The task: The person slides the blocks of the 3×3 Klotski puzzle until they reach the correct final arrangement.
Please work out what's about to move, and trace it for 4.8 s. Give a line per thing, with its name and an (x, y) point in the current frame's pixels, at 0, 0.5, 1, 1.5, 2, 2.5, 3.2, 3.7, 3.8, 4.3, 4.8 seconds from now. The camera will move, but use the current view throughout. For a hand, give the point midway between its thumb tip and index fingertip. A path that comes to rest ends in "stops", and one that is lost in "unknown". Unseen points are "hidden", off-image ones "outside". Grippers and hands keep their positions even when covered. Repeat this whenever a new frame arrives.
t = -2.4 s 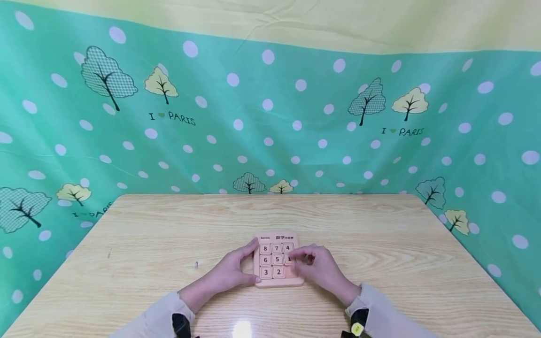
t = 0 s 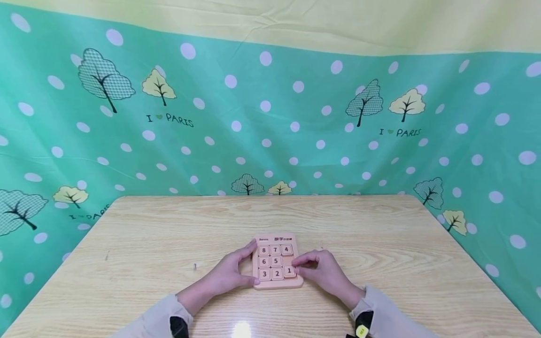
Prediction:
right hand: (291, 271) (292, 273) (290, 273) (288, 261) (288, 253) (287, 251) (287, 254) stops

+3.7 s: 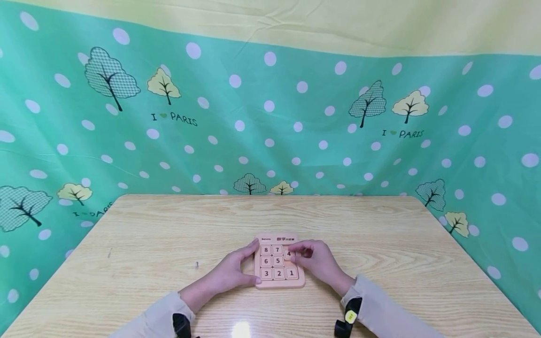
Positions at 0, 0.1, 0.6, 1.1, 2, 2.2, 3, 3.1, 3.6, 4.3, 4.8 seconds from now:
right hand: (286, 257) (287, 256) (287, 256) (286, 256) (286, 257) (280, 253) (270, 249) (269, 250) (268, 250) (269, 251) (278, 251)

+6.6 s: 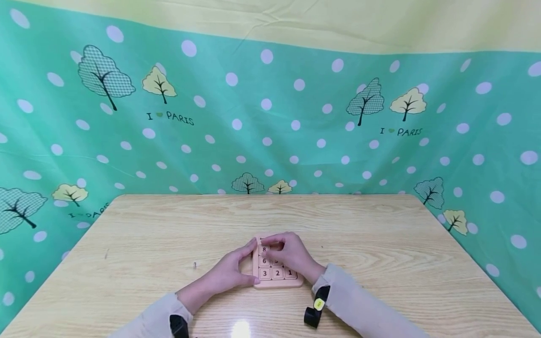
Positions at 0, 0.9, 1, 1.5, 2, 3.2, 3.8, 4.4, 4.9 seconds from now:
right hand: (258, 250) (255, 250) (254, 250) (256, 251) (264, 251) (262, 259) (262, 262) (262, 261) (262, 257)

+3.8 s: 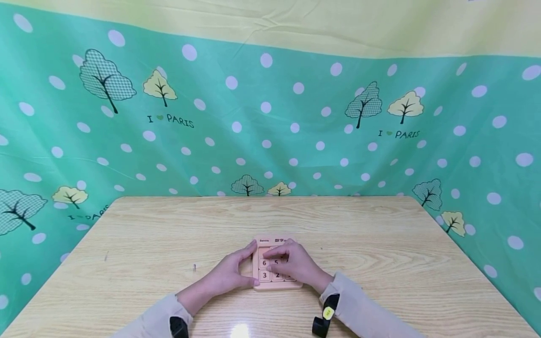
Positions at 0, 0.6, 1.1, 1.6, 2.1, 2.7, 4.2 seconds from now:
wooden number tile 6: (265, 263) (264, 262) (264, 258) (264, 254) stops
right hand: (261, 264) (262, 263) (262, 259) (262, 254) (263, 252) (264, 254) (262, 278)

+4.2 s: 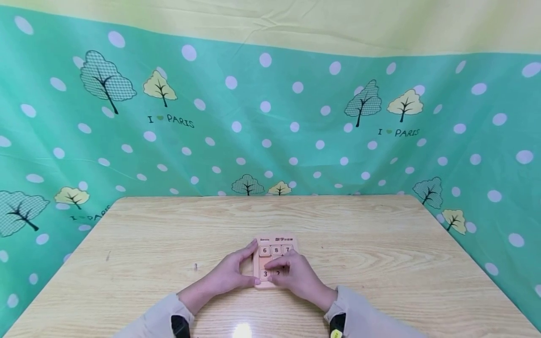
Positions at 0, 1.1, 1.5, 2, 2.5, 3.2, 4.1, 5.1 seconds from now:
wooden number tile 3: (265, 274) (265, 264) stops
wooden number tile 2: (278, 273) (278, 273) (278, 273) (278, 273) (278, 273) (278, 273) (276, 273) (265, 274)
right hand: (263, 277) (263, 265) (262, 263) (262, 263) (269, 268) (277, 271) (279, 276) (268, 276)

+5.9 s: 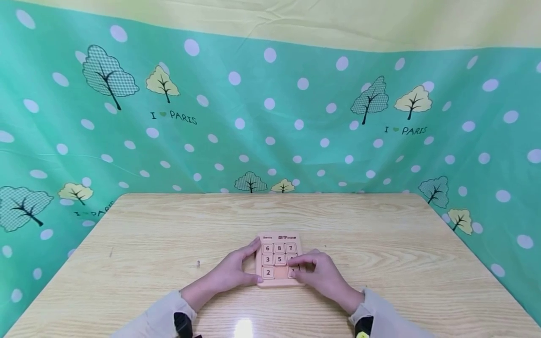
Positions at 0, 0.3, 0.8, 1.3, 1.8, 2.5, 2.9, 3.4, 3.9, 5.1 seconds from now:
wooden number tile 1: (292, 271) (293, 271) (293, 272) (290, 272) (281, 272) stops
wooden number tile 4: (291, 258) (291, 258) (291, 258) (291, 258) (291, 258) (291, 258) (292, 260) (292, 259) (292, 259) (293, 271)
right hand: (286, 273) (293, 273) (296, 274) (291, 274) (283, 275) (289, 266) (292, 264) (293, 263) (293, 263) (295, 273)

